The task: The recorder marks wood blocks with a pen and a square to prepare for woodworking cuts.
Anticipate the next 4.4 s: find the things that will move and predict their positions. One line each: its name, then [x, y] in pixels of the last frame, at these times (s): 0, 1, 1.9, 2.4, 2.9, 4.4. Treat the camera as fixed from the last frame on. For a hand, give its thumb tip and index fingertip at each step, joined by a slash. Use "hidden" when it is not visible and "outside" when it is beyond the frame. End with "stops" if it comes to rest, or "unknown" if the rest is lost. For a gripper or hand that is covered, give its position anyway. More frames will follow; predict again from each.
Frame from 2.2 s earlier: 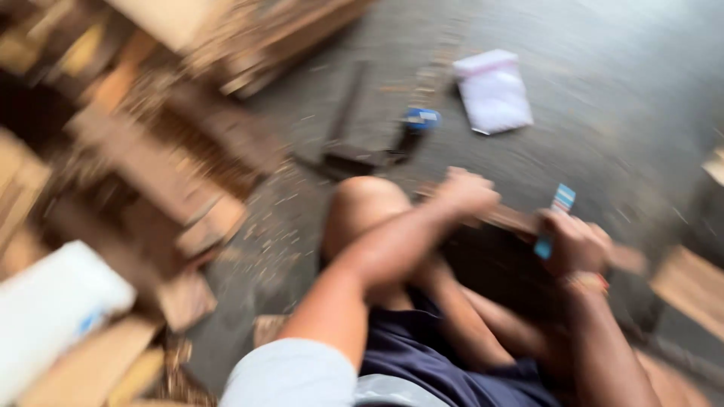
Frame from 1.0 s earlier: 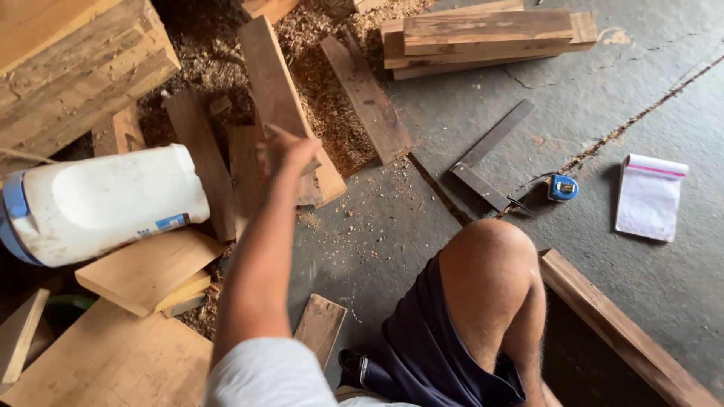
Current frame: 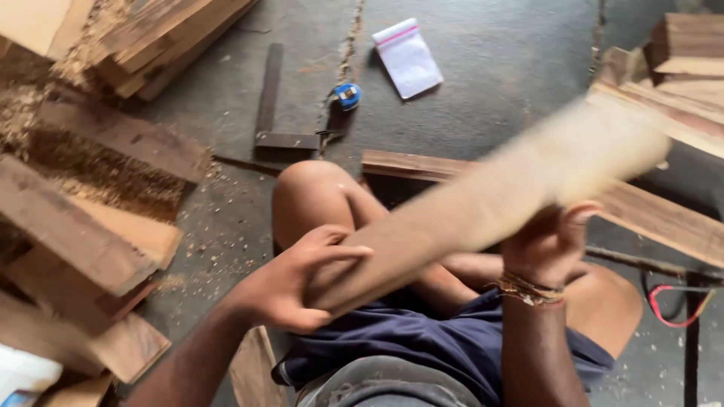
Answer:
blue and white pen: [451, 238] [593, 263] [557, 240] [561, 232] [635, 273] [506, 236]
long pale yellowish wood plank: [486, 203] [526, 228] [508, 201] [498, 185] [497, 217] [455, 230]
dark reddish-brown wood plank: [447, 170] [449, 171] [467, 152] stops
left hand: [320, 322]/[368, 252] [421, 174]/[428, 161] [396, 206]/[417, 161] [387, 144]/[388, 140] [385, 219]/[391, 215] [351, 187]/[360, 182]
right hand: [600, 204]/[560, 156] [582, 238]/[582, 241] [551, 215]/[540, 204] [552, 211]/[542, 200] [669, 274]/[611, 262] [480, 235]/[474, 231]

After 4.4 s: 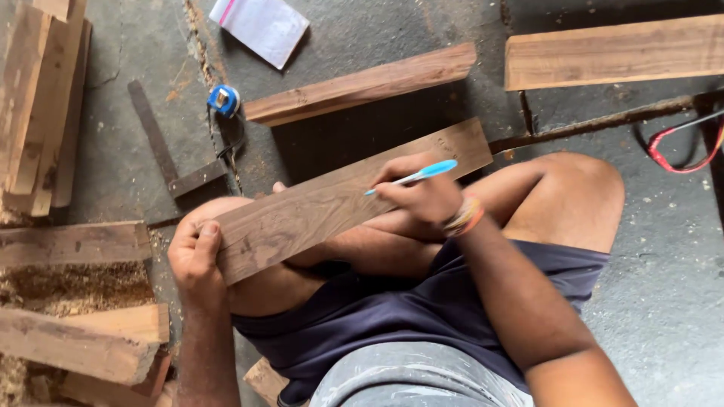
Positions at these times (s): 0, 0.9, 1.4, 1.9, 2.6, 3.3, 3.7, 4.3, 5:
blue and white pen: [413, 176] [468, 186] [442, 200] [503, 155] [411, 147] [487, 108] [490, 110] [488, 103] [494, 93]
long pale yellowish wood plank: [351, 201] [355, 182] [354, 181] [349, 181] [369, 140] [367, 124] [375, 118] [359, 123] [385, 107]
dark reddish-brown wood plank: [360, 85] [360, 85] [360, 85] [360, 85] [360, 85] [360, 85] [360, 85] [374, 92] [382, 90]
left hand: [213, 223]/[229, 208] [212, 197]/[229, 207] [206, 195]/[221, 210] [208, 195]/[220, 212] [230, 143]/[242, 156] [250, 142]/[253, 157] [271, 130]/[227, 111] [348, 118]/[354, 87] [350, 115]/[357, 73]
right hand: [383, 190]/[378, 188] [434, 166]/[430, 153] [401, 189]/[392, 179] [483, 129]/[484, 118] [411, 135]/[397, 121] [460, 91]/[484, 82] [463, 92]/[482, 82] [460, 88]/[473, 65] [477, 88]/[492, 63]

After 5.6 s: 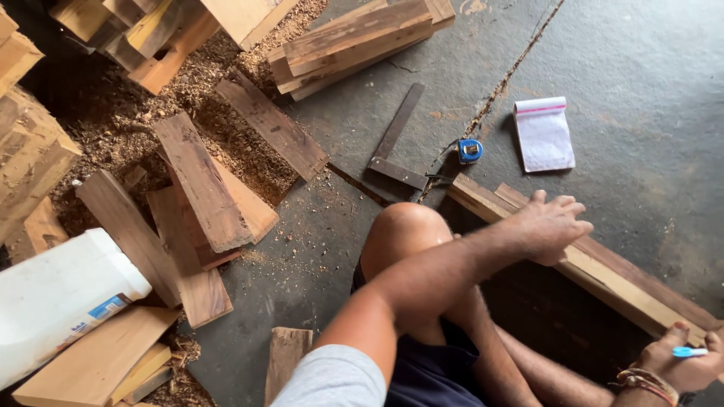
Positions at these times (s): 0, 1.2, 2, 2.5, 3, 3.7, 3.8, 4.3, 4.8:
blue and white pen: [690, 352] [594, 315] [477, 219] [578, 284] [672, 346] outside outside outside outside
long pale yellowish wood plank: [571, 260] [565, 280] [409, 77] [419, 73] stops
short brown wood plank with dark stains: [358, 37] [358, 37] [358, 37] [365, 50] [463, 113] [522, 308] [527, 315] [544, 326] [575, 315]
dark reddish-brown wood plank: [605, 256] [596, 273] stops
left hand: [553, 250]/[581, 229] [459, 210]/[467, 198] [323, 86]/[332, 112] [314, 96]/[294, 34] [402, 172]/[412, 176] [504, 263]/[485, 295] [521, 261]/[503, 313] [535, 293]/[497, 294] [518, 299]/[588, 270]
right hand: [680, 333]/[711, 335] [603, 313]/[603, 300] [478, 194]/[489, 167] unknown

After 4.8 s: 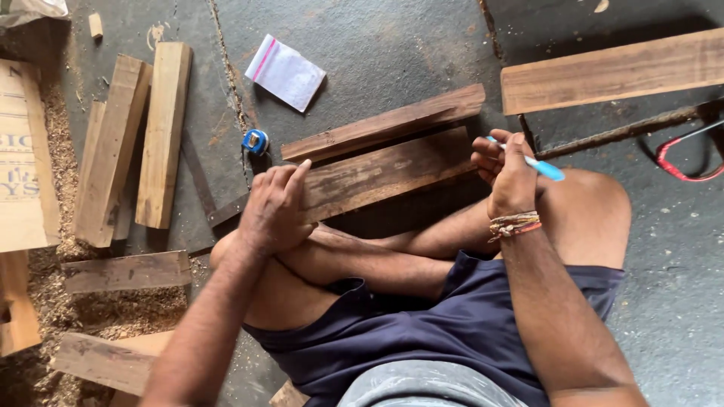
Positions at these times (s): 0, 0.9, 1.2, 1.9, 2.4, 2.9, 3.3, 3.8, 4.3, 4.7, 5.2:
blue and white pen: [527, 159] [419, 176] [435, 166] [426, 167] [477, 150] [464, 160] [459, 163] [413, 181] [471, 156] [519, 150] [401, 208]
short brown wood plank with dark stains: [379, 175] [383, 178] [384, 176] [382, 179] [377, 182] [377, 182] [374, 190] [383, 190] [372, 187] [389, 186] [390, 188]
left hand: [308, 217]/[307, 160] [313, 229]/[287, 155] [317, 228]/[283, 150] [315, 232]/[287, 158] [312, 230]/[285, 159] [314, 233]/[277, 153] [293, 195]/[259, 151] [299, 198]/[288, 184] [294, 194]/[291, 181] [297, 210]/[296, 180] [296, 213]/[294, 179]
right hand: [511, 138]/[498, 133] [391, 168]/[387, 169] [409, 152]/[406, 150] [396, 170]/[393, 172] [453, 141]/[453, 142] [452, 154]/[472, 148] [446, 147]/[459, 146] [389, 179]/[379, 177] [453, 152]/[448, 157] [514, 125]/[500, 120] [374, 202]/[369, 184]

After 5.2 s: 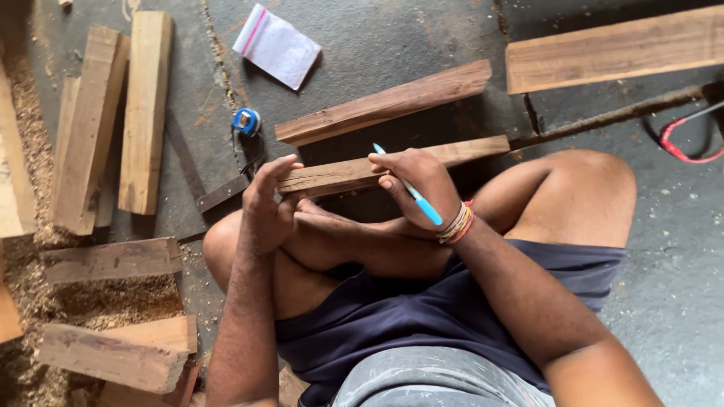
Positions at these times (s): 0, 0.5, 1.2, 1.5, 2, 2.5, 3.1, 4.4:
blue and white pen: [408, 185] [518, 144] [415, 210] [408, 192] [481, 138] [495, 133] [446, 157] [471, 113]
short brown wood plank with dark stains: [394, 166] [384, 167] [389, 149] [388, 150] [387, 151] [385, 169] [385, 170] [395, 119]
left hand: [297, 194]/[294, 158] [294, 167]/[302, 170] [292, 161]/[305, 169] [291, 161]/[305, 169] [292, 164]/[304, 170] [296, 163]/[302, 161] [303, 170]/[301, 162] [290, 144]/[284, 146]
right hand: [379, 180]/[374, 161] [492, 111]/[474, 105] [381, 207]/[374, 198] [377, 184]/[368, 173] [450, 132]/[442, 132] [467, 118]/[464, 111] [414, 164]/[408, 160] [445, 119]/[467, 92]

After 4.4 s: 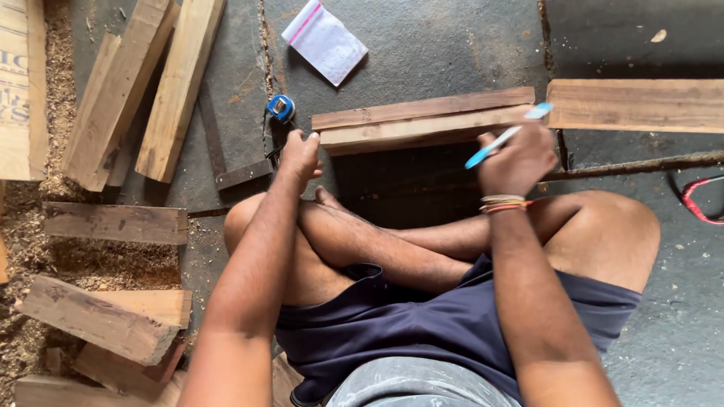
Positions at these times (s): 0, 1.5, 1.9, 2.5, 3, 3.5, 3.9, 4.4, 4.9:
blue and white pen: [507, 136] [485, 141] [501, 144] [504, 139] [505, 137] [508, 136] [500, 137] [566, 144] [681, 160]
short brown wood plank with dark stains: [425, 129] [384, 132] [399, 135] [392, 134] [397, 132] [398, 128] [396, 131] [393, 132] [392, 136]
left hand: [319, 135]/[310, 136] [414, 146]/[400, 98] [431, 146]/[421, 88] [433, 140]/[432, 90] [437, 140]/[438, 91] [429, 137]/[438, 91] [426, 139]/[435, 94] [425, 143]/[434, 96] [419, 147]/[426, 102]
right hand: [479, 138]/[507, 115] [466, 119]/[488, 115] [480, 121]/[492, 125] [485, 121]/[498, 118] [486, 117]/[497, 116] [511, 114]/[534, 108] [484, 127]/[509, 117] [552, 122]/[555, 119] [675, 128]/[657, 118]

